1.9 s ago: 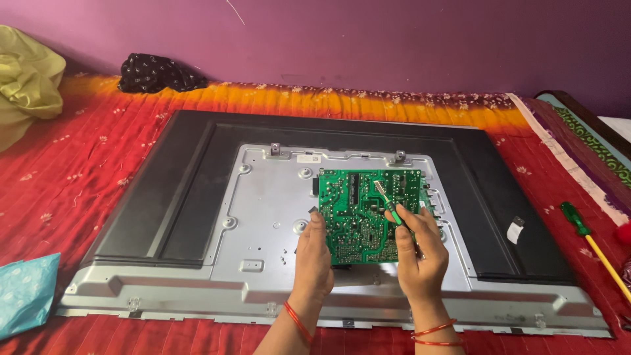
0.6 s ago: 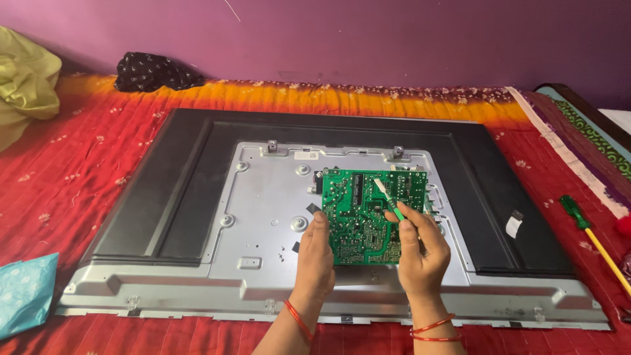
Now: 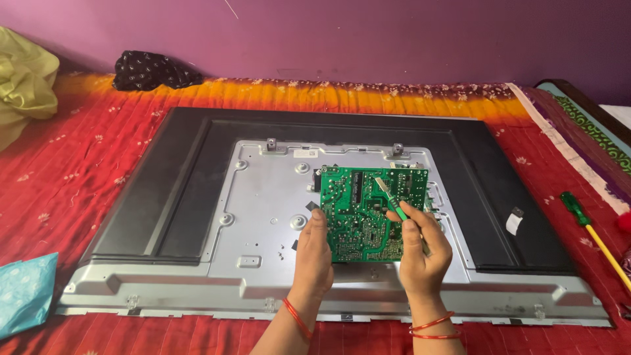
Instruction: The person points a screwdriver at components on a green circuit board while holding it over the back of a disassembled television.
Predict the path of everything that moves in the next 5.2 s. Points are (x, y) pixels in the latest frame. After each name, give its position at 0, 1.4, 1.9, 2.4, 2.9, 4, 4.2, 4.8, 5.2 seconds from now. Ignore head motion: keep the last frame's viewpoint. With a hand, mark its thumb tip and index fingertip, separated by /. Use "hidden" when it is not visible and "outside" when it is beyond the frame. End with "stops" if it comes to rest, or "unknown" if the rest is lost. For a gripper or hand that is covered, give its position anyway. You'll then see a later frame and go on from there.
green-handled double-ended metal tool: (402, 215) (397, 214) (395, 214) (396, 217) (410, 216) (424, 231) (426, 232) (435, 225) (428, 223)
left hand: (315, 212)/(336, 203) (320, 213)/(344, 208) (318, 213)/(341, 207) (318, 213)/(341, 208) (315, 212)/(337, 207) (303, 209)/(328, 202) stops
right hand: (408, 221)/(402, 205) (401, 221)/(397, 205) (401, 220)/(395, 205) (402, 222)/(395, 208) (418, 221)/(414, 208) (417, 229)/(420, 223) (409, 226)/(411, 215) (418, 215)/(417, 204) (408, 216)/(409, 201)

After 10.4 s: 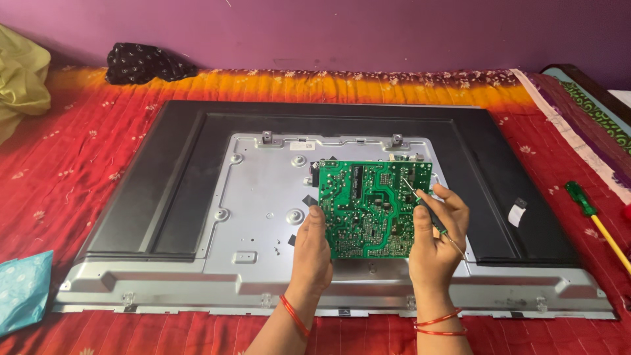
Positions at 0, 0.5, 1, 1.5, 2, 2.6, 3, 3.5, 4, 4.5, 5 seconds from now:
green circuit board: (373, 209) (375, 211) (374, 212) (376, 213) (377, 213) (379, 213) (380, 212) (381, 212) (376, 210) (362, 200) (369, 200)
green-handled double-ended metal tool: (434, 218) (440, 219) (436, 219) (440, 219) (443, 219) (444, 219) (445, 219) (446, 220) (448, 218) (427, 220) (426, 222)
left hand: (312, 208)/(338, 199) (313, 208)/(340, 202) (312, 209)/(339, 203) (315, 210)/(342, 204) (315, 211)/(342, 204) (319, 212)/(344, 203) (320, 211)/(345, 206) (321, 212)/(346, 205) (313, 208)/(339, 200) (300, 203)/(325, 193) (307, 200)/(337, 197)
right hand: (415, 208)/(417, 195) (423, 207)/(423, 195) (417, 208)/(419, 195) (422, 208)/(423, 194) (426, 210)/(428, 195) (428, 209)/(430, 195) (427, 207)/(430, 193) (427, 208)/(429, 193) (434, 205)/(433, 193) (407, 211)/(405, 200) (407, 213)/(404, 203)

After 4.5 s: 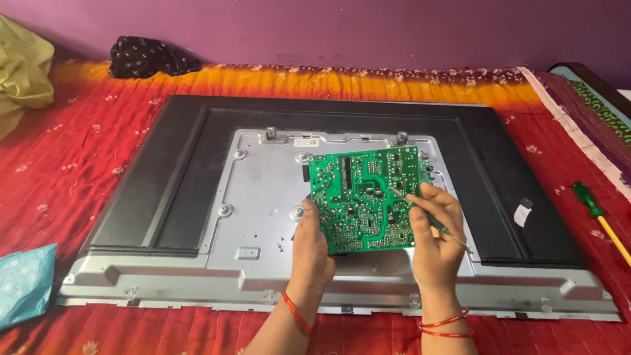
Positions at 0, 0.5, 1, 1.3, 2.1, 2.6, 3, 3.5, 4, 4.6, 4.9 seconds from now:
green-handled double-ended metal tool: (431, 220) (430, 222) (430, 221) (430, 222) (418, 219) (411, 219) (412, 218) (410, 218) (405, 221) (403, 218) (398, 223)
left hand: (303, 202)/(328, 192) (310, 199)/(340, 196) (308, 200)/(341, 195) (305, 200)/(341, 195) (302, 200)/(335, 193) stops
right hand: (411, 210)/(409, 200) (411, 213)/(408, 203) (413, 212)/(410, 203) (410, 212)/(409, 204) (399, 210)/(398, 201) (391, 210)/(392, 200) (391, 211)/(391, 200) (391, 212)/(391, 201) (384, 214)/(385, 201) (383, 214)/(384, 199) (375, 217)/(381, 201)

